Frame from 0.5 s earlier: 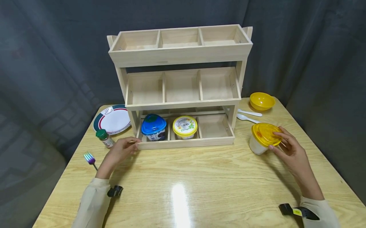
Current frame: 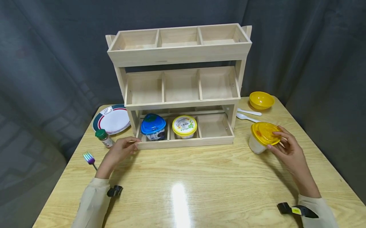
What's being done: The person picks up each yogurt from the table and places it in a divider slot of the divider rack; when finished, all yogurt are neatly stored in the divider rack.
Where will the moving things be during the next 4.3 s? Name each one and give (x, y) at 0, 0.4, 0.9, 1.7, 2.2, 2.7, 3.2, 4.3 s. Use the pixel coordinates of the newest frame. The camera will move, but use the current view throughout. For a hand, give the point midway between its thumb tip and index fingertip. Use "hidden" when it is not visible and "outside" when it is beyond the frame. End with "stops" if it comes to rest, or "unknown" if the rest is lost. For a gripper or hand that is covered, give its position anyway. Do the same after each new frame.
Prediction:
yogurt cup with plain yellow lid: (263, 137) (263, 137) (263, 136) (265, 132) (262, 130) (255, 128) (246, 125) (218, 121)
right hand: (274, 140) (274, 140) (275, 139) (277, 136) (275, 133) (267, 131) (258, 128) (229, 126)

